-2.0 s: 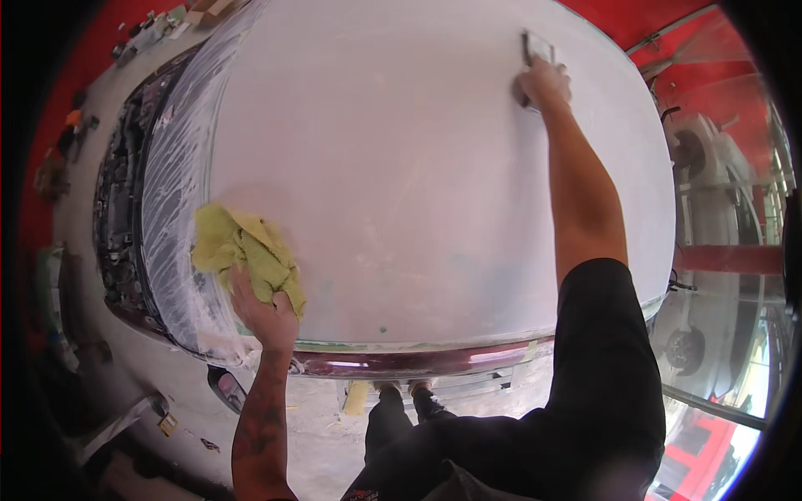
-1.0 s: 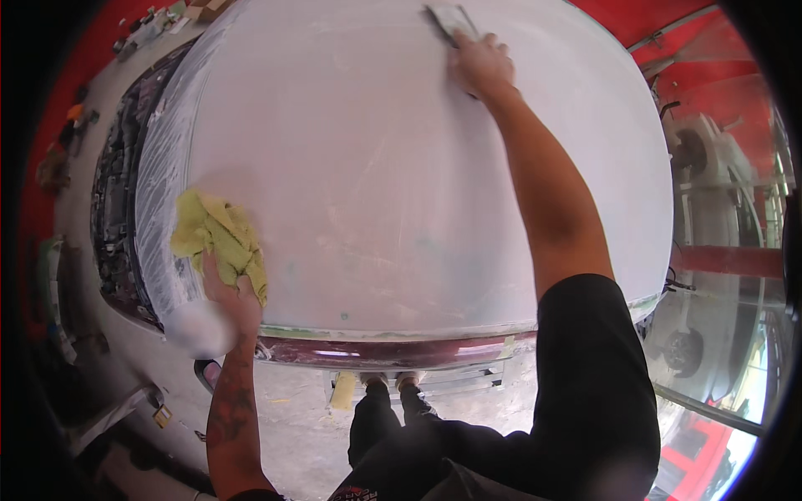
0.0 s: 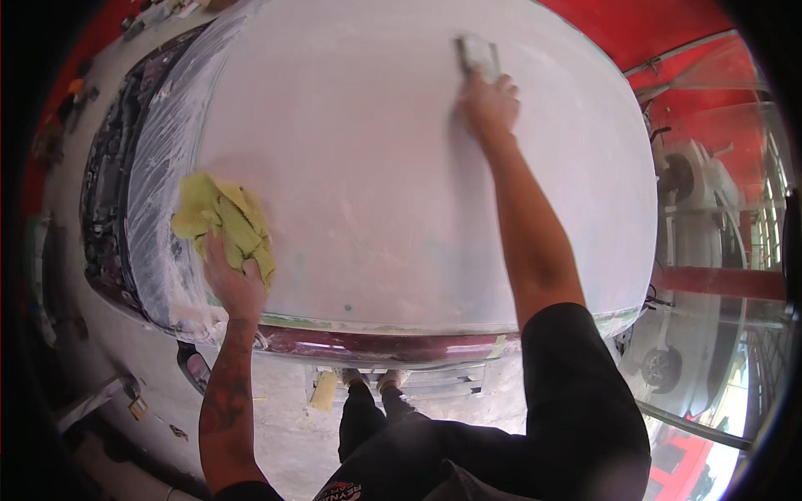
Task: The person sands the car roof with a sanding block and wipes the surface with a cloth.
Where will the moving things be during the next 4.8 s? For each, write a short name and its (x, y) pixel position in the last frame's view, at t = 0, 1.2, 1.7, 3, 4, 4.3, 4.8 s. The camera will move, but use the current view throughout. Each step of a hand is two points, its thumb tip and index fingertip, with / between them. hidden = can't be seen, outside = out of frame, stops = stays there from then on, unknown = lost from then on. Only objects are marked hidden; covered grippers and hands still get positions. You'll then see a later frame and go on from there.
grey sanding block: (482, 78) (558, 158) (562, 167) (422, 202) (329, 159) (299, 222) (287, 136)
yellow-green cloth: (224, 222) (227, 217) (225, 217) (237, 188) (514, 176) stops
left hand: (244, 263)/(219, 231) (239, 251)/(214, 221) (235, 251)/(208, 223) (252, 213)/(227, 192) (230, 246)/(203, 221) (218, 257)/(189, 232) (212, 261)/(186, 232)
right hand: (473, 89)/(479, 73) (545, 166)/(560, 149) (552, 187)/(562, 165) (417, 226)/(401, 198) (330, 178)/(310, 159) (301, 237)/(278, 221) (268, 155)/(254, 133)

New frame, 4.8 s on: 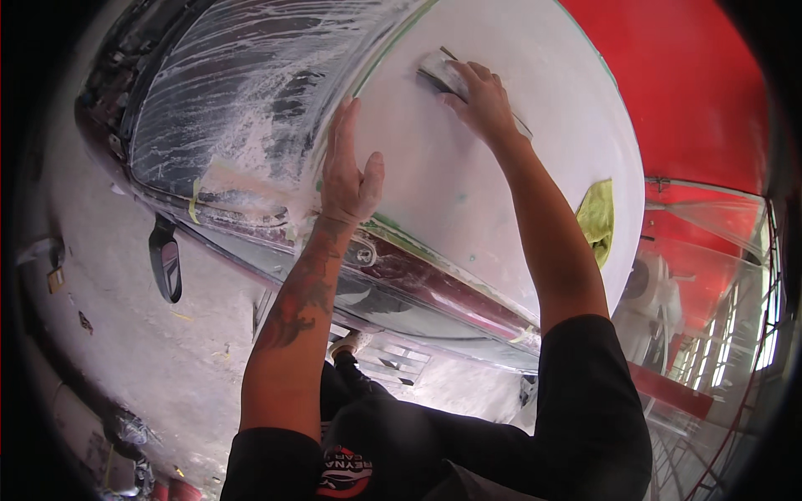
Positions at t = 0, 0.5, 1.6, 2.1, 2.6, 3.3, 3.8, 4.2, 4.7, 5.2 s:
grey sanding block: (474, 99) (448, 120) (404, 160) (403, 166) (415, 147) (392, 176) (422, 136) (403, 162) (412, 142) (410, 199)
left hand: (376, 151)/(351, 102) (372, 156)/(339, 102) (265, 173)/(244, 144) (268, 168)/(247, 141) (271, 167)/(250, 139) (267, 173)/(246, 141) (271, 168)/(248, 137) unknown
right hand: (443, 98)/(445, 72) (418, 123)/(415, 86) (365, 158)/(362, 131) (360, 159)/(356, 136) (370, 133)/(371, 109) (346, 168)/(342, 147) (373, 122)/(374, 98) (358, 150)/(356, 127) (358, 132)/(354, 112) (370, 194)/(363, 171)

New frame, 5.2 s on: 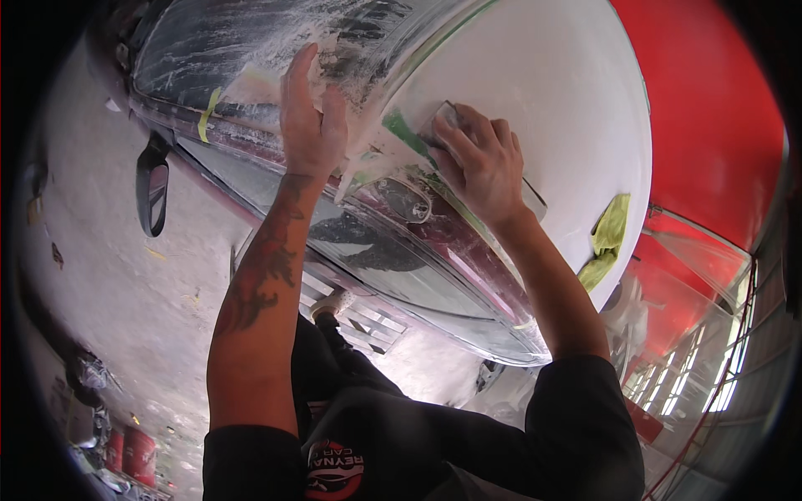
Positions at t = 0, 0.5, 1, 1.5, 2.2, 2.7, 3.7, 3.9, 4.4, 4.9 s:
grey sanding block: (485, 163) (496, 163) (476, 133) (483, 172) (502, 104) (518, 118) (511, 194) (506, 164) (515, 96) (494, 117)
right hand: (441, 146)/(443, 120) (445, 153)/(447, 126) (424, 123)/(420, 98) (434, 160)/(432, 135) (455, 79)/(453, 59) (479, 96)/(480, 73) (472, 191)/(471, 168) (454, 158)/(454, 136) (460, 68)/(461, 46) (440, 87)/(441, 67)

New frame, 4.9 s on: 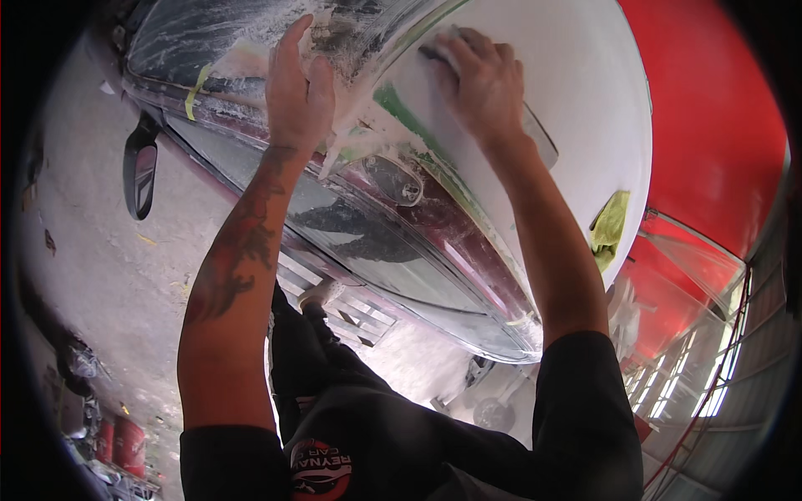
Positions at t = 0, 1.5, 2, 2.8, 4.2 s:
grey sanding block: (493, 98) (481, 101) (485, 107) (516, 86) (534, 57)
left hand: (315, 59)/(310, 17) (313, 58)/(308, 17) (322, 58)/(320, 17) (323, 58)/(323, 17) (327, 59)/(327, 16)
right hand: (437, 65)/(438, 44) (424, 77)/(421, 57) (430, 97)/(425, 71) (469, 48)/(475, 26) (492, 26)/(498, 9)

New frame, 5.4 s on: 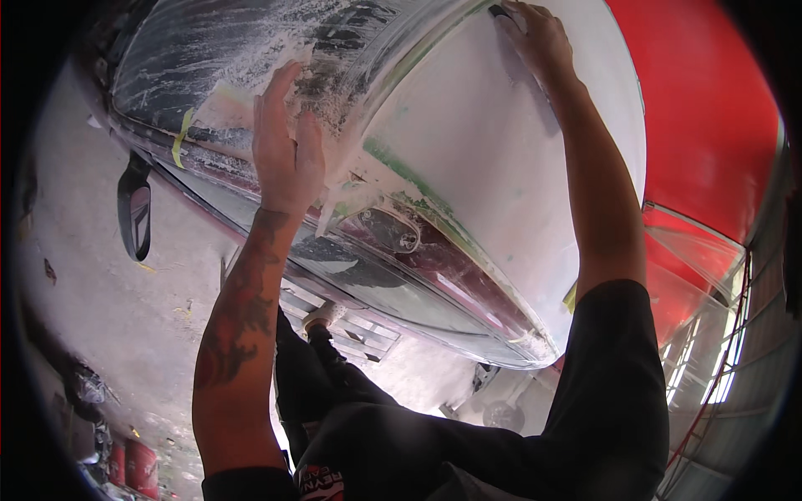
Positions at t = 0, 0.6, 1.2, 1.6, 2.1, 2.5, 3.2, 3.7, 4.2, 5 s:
grey sanding block: (533, 55) (493, 88) (535, 46) (538, 45) (526, 74) (534, 56) (486, 192) (491, 197) (531, 129) (513, 144)
left hand: (307, 112)/(298, 66) (285, 123)/(279, 72) unknown
right hand: (491, 26)/(495, 3) (447, 67)/(438, 42) (509, 15)/(502, 1) (508, 14)/(504, 1) (484, 41)/(479, 19) (510, 35)/(518, 15) (445, 188)/(446, 157) (451, 194)/(458, 165) (522, 123)/(522, 97) (507, 165)/(514, 135)

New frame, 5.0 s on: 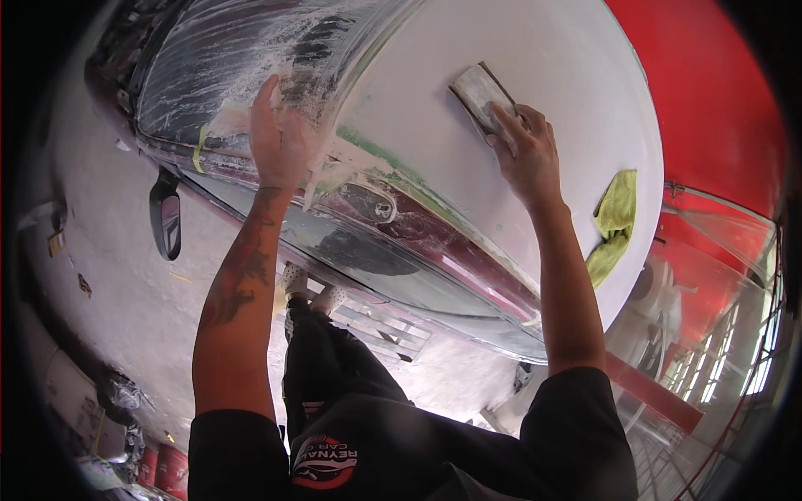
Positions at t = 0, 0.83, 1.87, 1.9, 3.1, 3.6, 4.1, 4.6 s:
grey sanding block: (496, 118) (478, 153) (494, 56) (512, 41) (502, 42) (445, 123) (449, 114) (449, 43)
left hand: (290, 112)/(276, 79) (289, 114)/(279, 81) (297, 127)/(291, 90) (303, 125)/(297, 87) (504, 60)/(491, 11) (432, 147)/(456, 112) (429, 137)/(449, 104) (435, 66)/(448, 34)
right hand: (495, 140)/(495, 109) (469, 158)/(462, 130) (477, 58)/(462, 30) (493, 37)/(481, 11) (530, 259)/(558, 249) (528, 264)/(551, 253) (525, 267)/(547, 255) unknown

